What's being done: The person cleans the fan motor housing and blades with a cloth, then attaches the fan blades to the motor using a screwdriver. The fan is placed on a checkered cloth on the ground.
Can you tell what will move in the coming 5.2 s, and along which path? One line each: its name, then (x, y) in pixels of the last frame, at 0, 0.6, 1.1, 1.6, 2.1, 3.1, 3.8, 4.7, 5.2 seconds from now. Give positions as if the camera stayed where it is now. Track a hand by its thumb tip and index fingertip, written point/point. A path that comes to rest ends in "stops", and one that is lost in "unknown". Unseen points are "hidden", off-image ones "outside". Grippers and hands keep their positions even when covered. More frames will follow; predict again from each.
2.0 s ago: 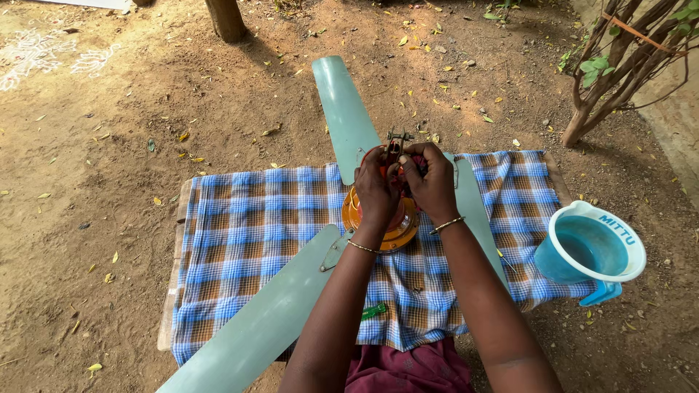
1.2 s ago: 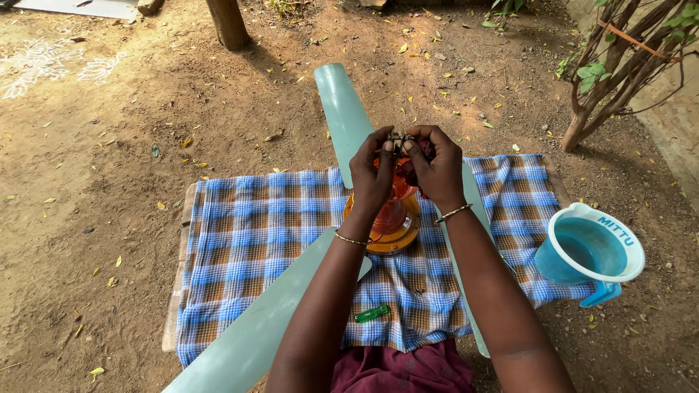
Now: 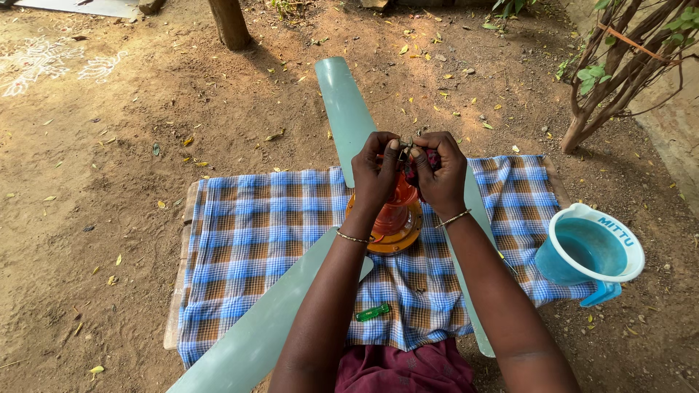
maroon cleaning rag: (419, 164) (425, 173) (426, 180) (431, 182) (433, 175) (427, 188) (427, 185) (427, 275) (441, 264)
small metal bolt: (405, 145) (404, 145) (408, 145) (410, 143) (410, 143) (413, 143) (413, 146) (339, 136) (316, 202)
left hand: (396, 142)/(396, 141) (396, 141)/(396, 140) (399, 142)/(399, 141) (398, 141)/(399, 140) (399, 141)/(400, 138) (402, 141)/(401, 138) (401, 138)/(399, 140) (325, 136)/(330, 139) (328, 232)/(330, 240)
right hand: (411, 148)/(417, 143) (411, 145)/(413, 143) (416, 142)/(415, 148) (424, 140)/(423, 137) (420, 152)/(424, 140) (429, 139)/(418, 144) (425, 143)/(422, 147) (424, 256)/(428, 252) (452, 241)/(448, 245)

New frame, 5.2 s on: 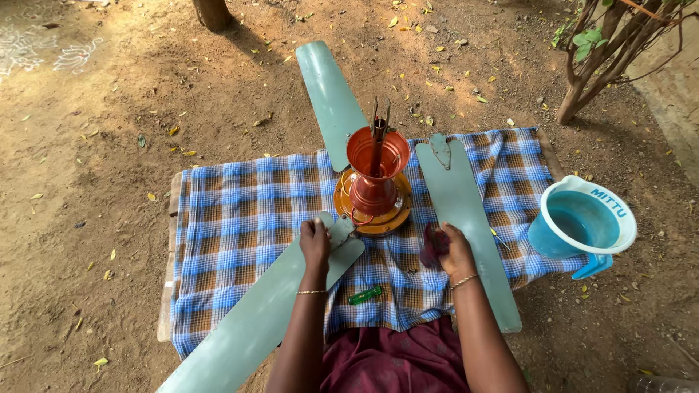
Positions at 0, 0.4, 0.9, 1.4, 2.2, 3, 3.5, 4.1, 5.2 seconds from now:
maroon cleaning rag: (433, 246) (389, 237) (378, 230) (367, 224) (405, 212) (402, 200) hidden hidden (320, 222)
small metal bolt: (303, 189) (293, 226) (302, 226) (311, 226) hidden hidden (410, 268) stops
left hand: (318, 219)/(321, 227) (297, 225)/(293, 218) (286, 241)/(285, 233) (314, 229)/(308, 220) (382, 250)/(384, 242) (393, 214)/(347, 190) (396, 218)/(349, 191) (391, 224)/(353, 185) (261, 262)/(230, 247)
right hand: (443, 223)/(439, 226) (390, 232)/(401, 212) (334, 194)/(334, 182) (385, 235)/(369, 220) (409, 224)/(410, 213) (398, 218)/(404, 201) (394, 174)/(395, 160) (408, 194)/(406, 179) (300, 257)/(301, 232)

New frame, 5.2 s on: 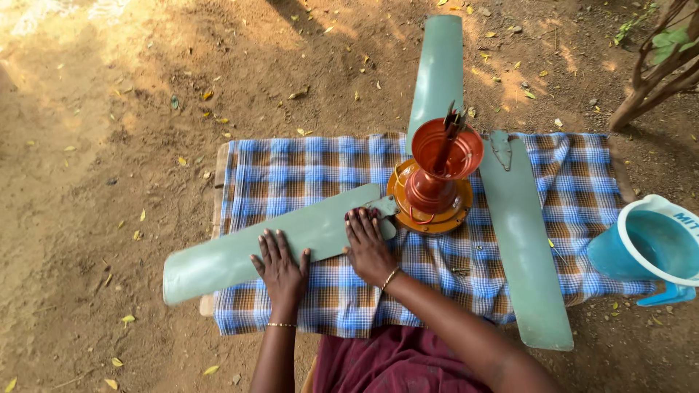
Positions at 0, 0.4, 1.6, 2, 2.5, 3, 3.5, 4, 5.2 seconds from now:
maroon cleaning rag: (369, 214) (359, 194) (372, 228) (336, 238) (306, 208) (366, 182) (391, 243) (449, 207) (400, 222)
left hand: (306, 249)/(276, 230) (308, 251)/(277, 233) (304, 250)/(275, 232) (306, 250)/(275, 232) (304, 250)/(275, 233) (304, 248)/(273, 231) (302, 246)/(273, 229) (379, 222)/(356, 198) (393, 228)/(364, 197)
right hand: (346, 248)/(349, 222) (367, 202)/(359, 198) (389, 246)/(375, 234) (351, 258)/(330, 246) (312, 228)/(302, 213) (369, 195)/(365, 182) (396, 244)/(391, 238) (441, 227)/(445, 210) (413, 243)/(402, 226)

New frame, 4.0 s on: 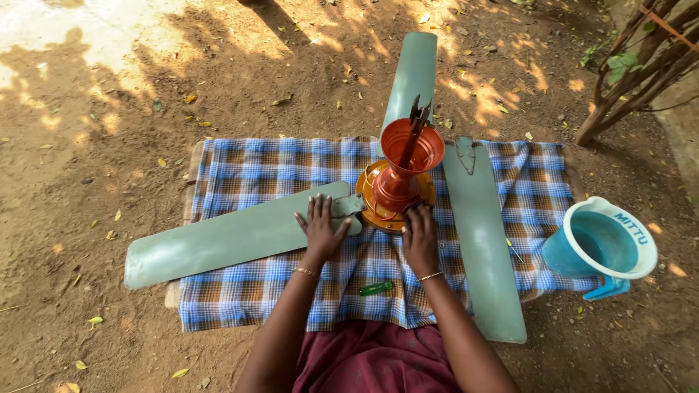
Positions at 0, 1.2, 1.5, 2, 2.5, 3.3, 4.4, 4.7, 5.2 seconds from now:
maroon cleaning rag: (414, 206) (369, 220) (420, 226) (429, 199) (427, 208) (424, 221) (425, 217) (397, 231) (361, 220)
left hand: (349, 221)/(329, 197) (363, 227)/(336, 196) (364, 226)/(337, 197) (363, 227)/(337, 198) (364, 228)/(338, 198) (363, 228)/(337, 198) (365, 226)/(338, 196) (366, 227)/(339, 195) (357, 223)/(337, 195)
right hand: (406, 226)/(410, 209) (381, 241)/(371, 225) (427, 237)/(423, 227) (438, 202)/(431, 185) (405, 158)/(399, 149) (427, 233)/(424, 221) (423, 229)/(426, 219) (395, 246)/(396, 232) (364, 240)/(362, 219)

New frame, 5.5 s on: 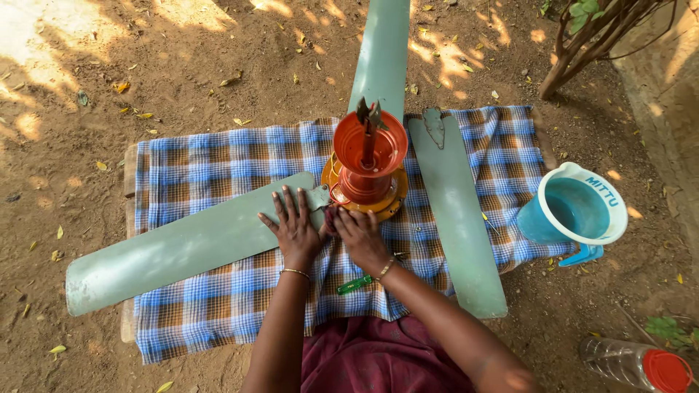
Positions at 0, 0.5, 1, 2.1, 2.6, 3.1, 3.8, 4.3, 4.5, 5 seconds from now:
maroon cleaning rag: (332, 217) (382, 222) hidden (370, 215) hidden hidden (395, 204) (332, 223) (293, 238) (299, 184)
left hand: (328, 216)/(298, 187) (332, 218)/(301, 189) (330, 220)/(299, 190) (332, 219)/(301, 190) (333, 218)/(301, 190) (332, 219)/(300, 190) (332, 217)/(300, 188) (296, 222)/(302, 214) (270, 236)/(294, 223) (317, 183)/(305, 161)
right hand: (347, 234)/(336, 215) (395, 228)/(385, 219) (317, 192)/(322, 187) (388, 223)/(378, 215) (401, 147)/(403, 142) (403, 171)/(404, 163) (382, 223)/(387, 213) (338, 243)/(337, 229) (330, 254)/(329, 234) (364, 177)/(390, 154)

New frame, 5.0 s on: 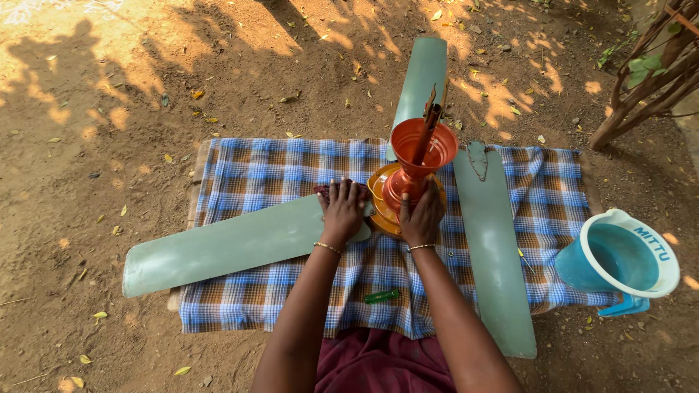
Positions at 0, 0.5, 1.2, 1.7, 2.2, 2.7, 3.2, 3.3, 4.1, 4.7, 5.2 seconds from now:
maroon cleaning rag: (341, 193) (346, 222) (355, 215) (377, 204) (361, 201) (352, 212) (329, 229) (329, 230) (342, 204) (322, 207) (216, 256)
left hand: (358, 195)/(350, 173) (352, 257)/(363, 236) (383, 245)/(386, 215) (365, 189)/(361, 189) (352, 180)/(364, 185) (340, 220)/(343, 219) (288, 226)/(279, 213) (305, 221)/(290, 203) (362, 209)/(352, 187) (325, 211)/(315, 191) (216, 278)/(230, 259)

